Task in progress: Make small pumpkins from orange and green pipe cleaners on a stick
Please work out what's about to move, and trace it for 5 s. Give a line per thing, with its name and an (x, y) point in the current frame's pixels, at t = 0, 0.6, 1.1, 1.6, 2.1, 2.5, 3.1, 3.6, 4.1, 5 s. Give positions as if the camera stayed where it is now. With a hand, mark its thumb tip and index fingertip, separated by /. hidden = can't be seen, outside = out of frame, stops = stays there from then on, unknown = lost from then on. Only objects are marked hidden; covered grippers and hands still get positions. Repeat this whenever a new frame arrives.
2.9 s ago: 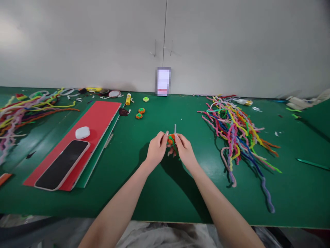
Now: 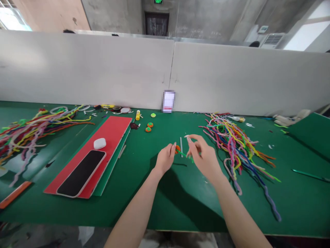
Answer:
orange and green pipe cleaner pumpkin: (177, 149) (177, 149) (183, 146) (187, 145) (184, 146) (182, 149) (183, 150) (183, 151) (179, 150) (181, 149)
left hand: (175, 146)/(175, 153) (174, 143)/(176, 142) (179, 147)/(178, 143) (177, 141)/(178, 138) (178, 142)/(183, 146) (180, 144)/(181, 154) (185, 150)/(184, 151) (185, 150)/(184, 154) (182, 149)/(182, 153) (180, 146)/(176, 148)
right hand: (189, 145)/(187, 141) (181, 145)/(177, 148) (186, 142)/(183, 147) (189, 142)/(186, 147) (186, 143)/(182, 147) (183, 145)/(182, 153) (184, 144)/(181, 150) (183, 146)/(184, 155) (181, 148)/(182, 155) (181, 145)/(179, 153)

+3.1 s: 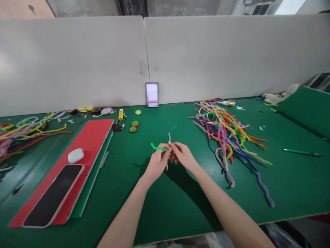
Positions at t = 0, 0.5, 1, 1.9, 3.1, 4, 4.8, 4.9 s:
left hand: (171, 150)/(170, 151) (171, 150)/(171, 153) (169, 148)/(170, 152) (165, 146)/(162, 149) (172, 157)/(174, 159) (170, 149)/(165, 150) (168, 148)/(171, 155) (168, 148)/(169, 156)

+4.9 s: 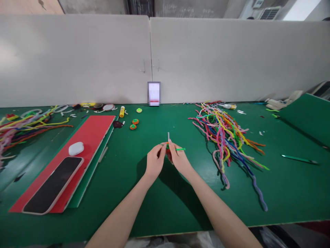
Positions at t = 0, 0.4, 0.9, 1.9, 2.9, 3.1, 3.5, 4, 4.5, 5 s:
orange and green pipe cleaner pumpkin: (168, 147) (167, 148) (166, 147) (168, 151) (168, 148) (169, 150) (169, 150) (172, 160) (170, 161) (171, 154)
left hand: (166, 146)/(167, 154) (165, 146)/(165, 154) (163, 145)/(162, 153) (166, 148)/(164, 157) (161, 144)/(159, 152) (171, 153)/(165, 156) (166, 149)/(166, 157) (171, 164)/(163, 162) (166, 156)/(164, 157) (163, 153)/(164, 153)
right hand: (169, 142)/(162, 146) (168, 144)/(161, 141) (167, 144)/(159, 141) (167, 144)/(165, 152) (168, 143)/(166, 151) (168, 145)/(168, 154) (168, 144)/(167, 152) (169, 156)/(172, 164) (170, 158)/(170, 165) (168, 148)/(170, 157)

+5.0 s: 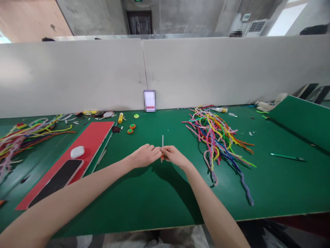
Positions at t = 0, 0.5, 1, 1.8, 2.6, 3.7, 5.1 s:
orange and green pipe cleaner pumpkin: (162, 154) (163, 145) (165, 143) (160, 145) (158, 145) (158, 146) (153, 146)
left hand: (155, 154)/(157, 153) (161, 144)/(160, 149) (164, 141)/(163, 151) (157, 140)/(159, 150) (160, 141)/(160, 150) (160, 143)/(157, 152) (156, 141)/(155, 151)
right hand: (159, 148)/(161, 157) (165, 142)/(161, 142) (168, 140)/(164, 140) (162, 141)/(159, 143) (165, 139)/(164, 139) (163, 142)/(162, 154) (160, 147)/(166, 155)

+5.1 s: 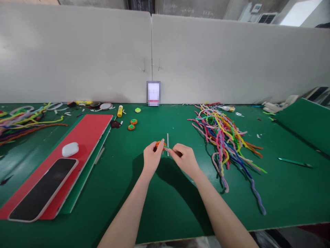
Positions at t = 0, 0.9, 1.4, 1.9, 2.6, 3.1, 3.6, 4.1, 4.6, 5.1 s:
orange and green pipe cleaner pumpkin: (160, 147) (162, 146) (164, 146) (172, 157) (174, 146) stops
left hand: (164, 141)/(162, 152) (164, 141)/(162, 151) (163, 140)/(165, 148) (172, 147)/(170, 161) (171, 151)/(168, 142) (174, 153)/(175, 150) (171, 152)/(171, 154) (169, 146)/(168, 145) (171, 150)/(173, 149) (171, 150)/(171, 152)
right hand: (169, 150)/(175, 159) (178, 143)/(176, 152) (178, 150)/(179, 162) unknown

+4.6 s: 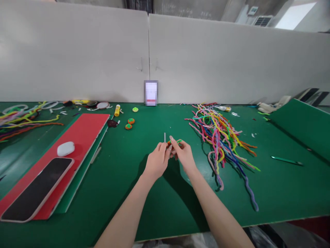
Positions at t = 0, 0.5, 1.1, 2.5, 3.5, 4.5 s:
left hand: (168, 149)/(169, 148) (168, 149)/(168, 151) (163, 146)/(163, 154) (164, 146)/(165, 152) (164, 151)/(163, 156) (166, 150)/(165, 159)
right hand: (171, 139)/(172, 146) (171, 141)/(171, 150) (169, 142)/(168, 152) (170, 144)/(165, 146) (173, 142)/(171, 153) (166, 143)/(168, 152)

